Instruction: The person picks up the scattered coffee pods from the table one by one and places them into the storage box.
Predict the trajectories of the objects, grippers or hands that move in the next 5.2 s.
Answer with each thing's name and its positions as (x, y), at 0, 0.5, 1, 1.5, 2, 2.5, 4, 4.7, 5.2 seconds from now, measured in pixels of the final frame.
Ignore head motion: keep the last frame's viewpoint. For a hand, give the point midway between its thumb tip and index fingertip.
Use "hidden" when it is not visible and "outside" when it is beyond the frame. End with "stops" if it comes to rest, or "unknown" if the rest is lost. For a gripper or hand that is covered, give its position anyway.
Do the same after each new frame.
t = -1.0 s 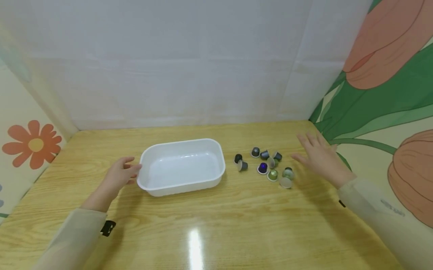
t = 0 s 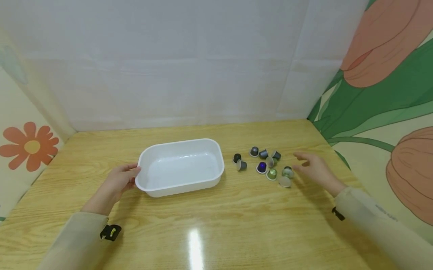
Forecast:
dark gray-green coffee pod: (288, 172) (288, 172) (286, 172) (286, 173) (288, 169) (284, 160) (254, 149) (239, 148) (230, 149)
right hand: (286, 160) (282, 164) (278, 166) (277, 167) (280, 163) (277, 154) (248, 144) (233, 144) (224, 145)

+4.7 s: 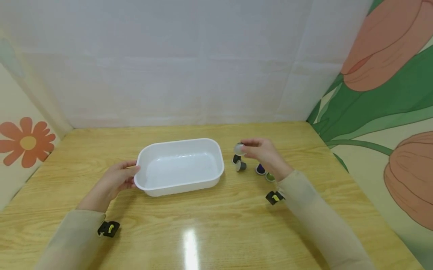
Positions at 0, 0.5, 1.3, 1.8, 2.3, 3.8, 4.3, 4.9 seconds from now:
dark gray-green coffee pod: (239, 149) (231, 149) (216, 155) (205, 162) (199, 166) (191, 180) stops
right hand: (233, 145) (224, 145) (210, 152) (198, 159) (192, 164) (212, 156) (225, 155) (240, 155)

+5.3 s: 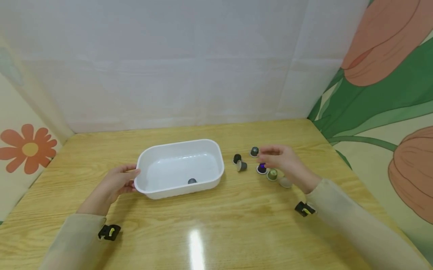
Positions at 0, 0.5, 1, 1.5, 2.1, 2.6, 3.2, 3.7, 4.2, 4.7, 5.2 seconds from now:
light green coffee pod: (286, 182) (286, 182) (286, 182) (286, 182) (286, 182) (285, 181) (284, 182) (285, 179) (285, 171) (275, 165) (267, 161)
right hand: (252, 153) (266, 157) (275, 161) (276, 167) (277, 172) (278, 176) (276, 179) (276, 176) (276, 167) (266, 161) (259, 157)

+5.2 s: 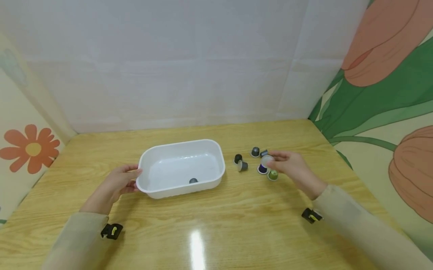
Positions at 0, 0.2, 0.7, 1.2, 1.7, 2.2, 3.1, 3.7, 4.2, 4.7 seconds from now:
light green coffee pod: (268, 160) (264, 158) (256, 154) (247, 152) (236, 151) (229, 150) (213, 146) (206, 147) (202, 149) (200, 153)
right hand: (260, 157) (257, 156) (248, 151) (240, 149) (229, 148) (221, 146) (206, 144) (199, 146) (194, 148) (192, 153)

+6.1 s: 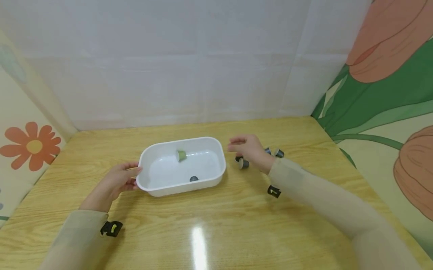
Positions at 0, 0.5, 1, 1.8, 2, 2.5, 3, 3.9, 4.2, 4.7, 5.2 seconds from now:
light green coffee pod: hidden (274, 174) (274, 174) (274, 174) (274, 174) (274, 174) (274, 174) (273, 173) (273, 172) (274, 159) (267, 151)
right hand: (221, 144) (235, 147) (245, 149) (259, 152) (263, 154) (267, 160) (267, 167) (265, 172) (265, 171) (266, 156) (260, 148)

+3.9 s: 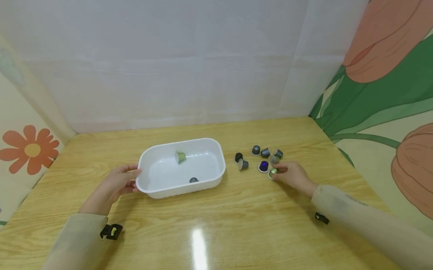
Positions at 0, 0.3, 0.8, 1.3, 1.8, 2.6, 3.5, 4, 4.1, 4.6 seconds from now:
light green coffee pod: (273, 173) (273, 172) (273, 159) (266, 151) (261, 145) (248, 141) (227, 144) (220, 147) (218, 148) (207, 153)
right hand: (265, 172) (264, 171) (265, 157) (260, 148) (254, 143) (243, 139) (220, 143) (213, 147) (211, 148) (201, 152)

